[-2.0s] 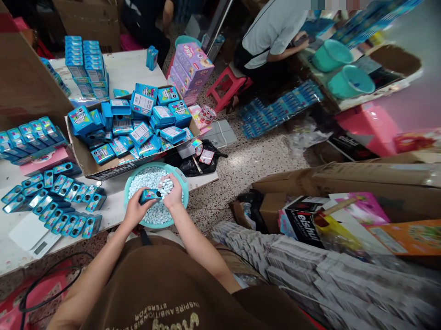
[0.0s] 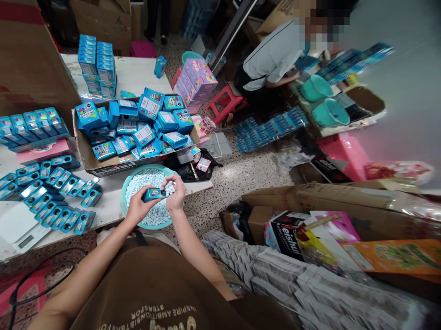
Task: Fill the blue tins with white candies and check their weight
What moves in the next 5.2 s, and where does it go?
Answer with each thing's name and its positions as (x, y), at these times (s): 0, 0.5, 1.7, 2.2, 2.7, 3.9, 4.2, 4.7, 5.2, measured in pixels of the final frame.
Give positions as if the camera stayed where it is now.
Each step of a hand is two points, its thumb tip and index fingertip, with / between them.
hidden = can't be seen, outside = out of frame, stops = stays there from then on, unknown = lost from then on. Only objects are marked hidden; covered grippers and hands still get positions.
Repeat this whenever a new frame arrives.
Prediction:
blue candy tin: (154, 194) (154, 197) (156, 197) (147, 195) (138, 194) (149, 202) (149, 202) (153, 201) (155, 198)
right hand: (178, 176)/(168, 179) (178, 175)/(168, 183) (171, 184)/(158, 187) unknown

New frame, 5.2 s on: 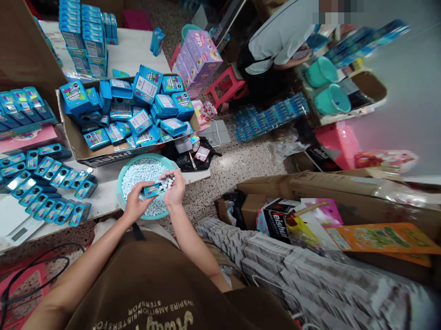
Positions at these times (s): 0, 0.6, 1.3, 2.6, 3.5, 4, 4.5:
blue candy tin: (152, 191) (154, 191) (154, 188) (156, 182) (101, 196) (94, 188) (94, 188)
left hand: (158, 197)/(154, 186) (156, 196)/(151, 187) (157, 192)/(150, 184) (149, 187)/(154, 179) (100, 202)/(97, 192) (95, 181)/(83, 172) (141, 125)/(133, 114)
right hand: (178, 169)/(168, 176) (184, 167)/(176, 173) (176, 167)/(172, 176) (172, 181)/(169, 183) (159, 187)/(158, 189) (159, 185)/(159, 187) (159, 184)/(159, 181)

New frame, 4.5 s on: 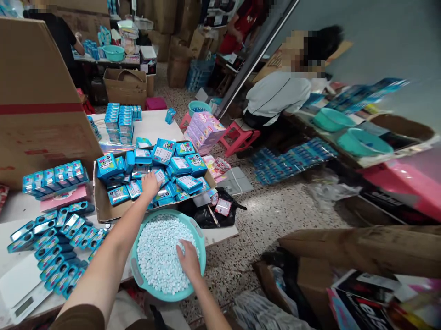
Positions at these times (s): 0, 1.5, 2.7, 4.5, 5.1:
blue candy tin: (158, 177) (132, 287) (171, 271) (173, 264) (174, 261)
left hand: (162, 182)/(155, 172) (104, 263)/(141, 252) (170, 280)/(171, 263) (180, 272)/(175, 253) (178, 271)/(176, 254)
right hand: (179, 245)/(179, 240) (158, 257)/(162, 248) (196, 245)/(196, 250) (202, 238)/(191, 252) (202, 237)/(194, 252)

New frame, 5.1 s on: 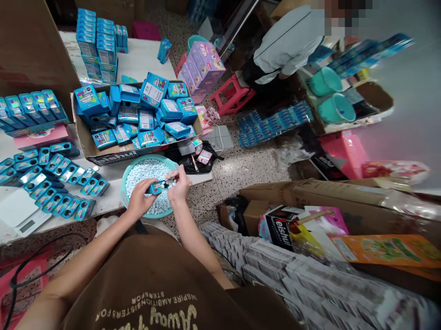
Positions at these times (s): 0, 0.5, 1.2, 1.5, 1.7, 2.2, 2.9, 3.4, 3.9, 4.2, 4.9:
blue candy tin: (156, 188) (157, 189) (153, 186) (147, 188) (142, 191) (134, 196) (150, 197) (152, 196) (152, 193) (152, 194) (155, 191)
left hand: (159, 194)/(158, 183) (159, 193)/(159, 182) (156, 191)/(153, 181) (150, 192)/(145, 182) (146, 198)/(138, 187) (139, 201)/(132, 192) (151, 201)/(151, 191) (154, 202)/(153, 192) (154, 198)/(152, 189) (156, 199)/(154, 189) (159, 198)/(154, 188)
right hand: (182, 166)/(173, 179) (179, 167)/(168, 173) (180, 164)/(168, 167) (182, 171)/(172, 172) (161, 180)/(162, 180) (149, 183)/(151, 189) (174, 173)/(171, 175) (172, 174)/(169, 179) (172, 173)/(167, 180) (175, 173)/(167, 182) (180, 173)/(169, 180)

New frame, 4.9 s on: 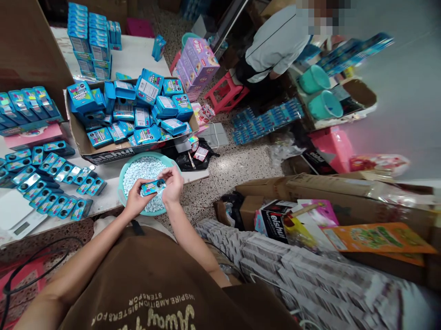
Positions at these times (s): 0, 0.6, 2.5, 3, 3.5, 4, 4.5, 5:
blue candy tin: (153, 187) (149, 186) (103, 190) stops
blue candy tin: (81, 96) (81, 96) (77, 91) (100, 115) (136, 183) (145, 190) (148, 190) (149, 184)
left hand: (157, 194)/(152, 185) (152, 191)/(148, 183) (94, 89)/(84, 89) (117, 125)/(101, 113) (139, 187)/(132, 179) (145, 193)/(145, 183) (148, 193)/(151, 183) (152, 190)/(151, 179)
right hand: (178, 168)/(167, 175) (160, 181)/(161, 177) (151, 172)/(157, 166) (146, 174)/(146, 176) unknown

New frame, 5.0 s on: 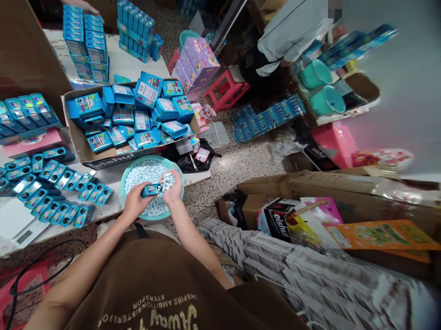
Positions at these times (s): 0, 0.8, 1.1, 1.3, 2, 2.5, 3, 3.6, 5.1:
blue candy tin: (152, 190) (153, 189) (154, 190) (153, 188) (155, 190) (154, 193) (153, 192) (133, 196) (149, 197)
left hand: (154, 196)/(153, 185) (158, 195)/(155, 183) (159, 195)/(156, 184) (157, 194)/(155, 183) (160, 195)/(156, 184) (158, 197)/(153, 186) (156, 196)/(152, 187) (139, 199)/(132, 191) (151, 202)/(150, 191)
right hand: (172, 169)/(169, 176) (176, 167)/(170, 175) (176, 168)/(171, 176) (173, 168)/(168, 176) (178, 173)/(170, 179) (175, 173)/(169, 181) (171, 171)/(166, 175) (149, 173)/(150, 168) (176, 172)/(172, 179)

